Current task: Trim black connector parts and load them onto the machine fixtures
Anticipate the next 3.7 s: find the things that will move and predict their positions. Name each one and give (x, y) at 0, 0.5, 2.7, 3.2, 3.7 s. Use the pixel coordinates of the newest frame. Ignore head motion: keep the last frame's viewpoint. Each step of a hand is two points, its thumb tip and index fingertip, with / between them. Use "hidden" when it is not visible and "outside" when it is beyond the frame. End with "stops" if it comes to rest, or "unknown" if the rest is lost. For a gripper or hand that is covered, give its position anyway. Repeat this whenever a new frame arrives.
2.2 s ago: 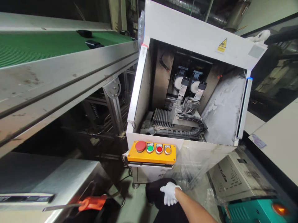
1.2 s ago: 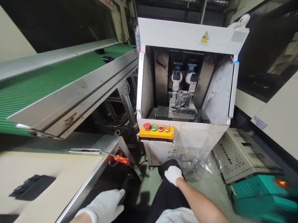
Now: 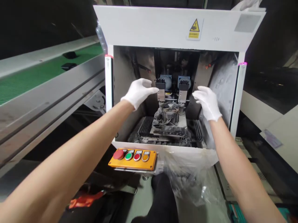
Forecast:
black connector part: (184, 84) (183, 82) (183, 83) (139, 128) outside
left hand: (159, 92)/(154, 86) (167, 86)/(167, 84) unknown
right hand: (193, 93)/(197, 88) (175, 86)/(177, 87) (176, 85)/(178, 85) unknown

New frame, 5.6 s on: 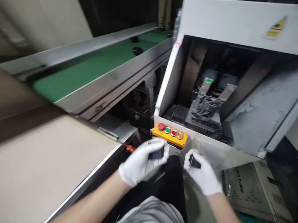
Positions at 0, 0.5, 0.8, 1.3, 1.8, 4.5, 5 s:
black connector part: (156, 153) (209, 78) (211, 78) (211, 79) (211, 79) (231, 82) hidden
black connector part: (195, 162) (234, 84) (231, 84) (230, 84) (230, 85) hidden (133, 215)
left hand: (166, 143)/(164, 146) (218, 73)/(215, 73) (220, 76)/(216, 77) (219, 72)/(216, 77) (217, 73)/(216, 76) (238, 111)/(229, 89) (142, 214)/(134, 194)
right hand: (193, 154)/(193, 155) (232, 74)/(234, 77) (226, 77)/(229, 81) (234, 72)/(227, 81) (231, 72)/(227, 80) unknown

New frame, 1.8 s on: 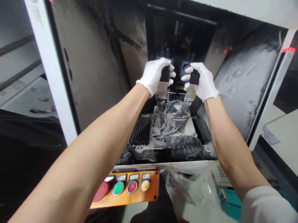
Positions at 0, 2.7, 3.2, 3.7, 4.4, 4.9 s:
black connector part: (165, 74) (206, 101) hidden hidden hidden hidden
left hand: (171, 60)/(171, 67) (234, 167)/(201, 107) outside unknown

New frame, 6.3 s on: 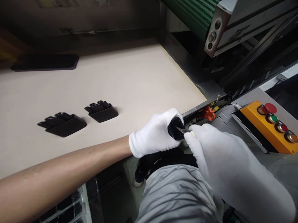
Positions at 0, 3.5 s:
black connector part: (176, 128) (222, 171)
slim metal trimming knife: (187, 132) (232, 182)
left hand: (180, 136)/(179, 130) (235, 191)/(228, 172)
right hand: (187, 136)/(192, 146) (245, 189)/(228, 184)

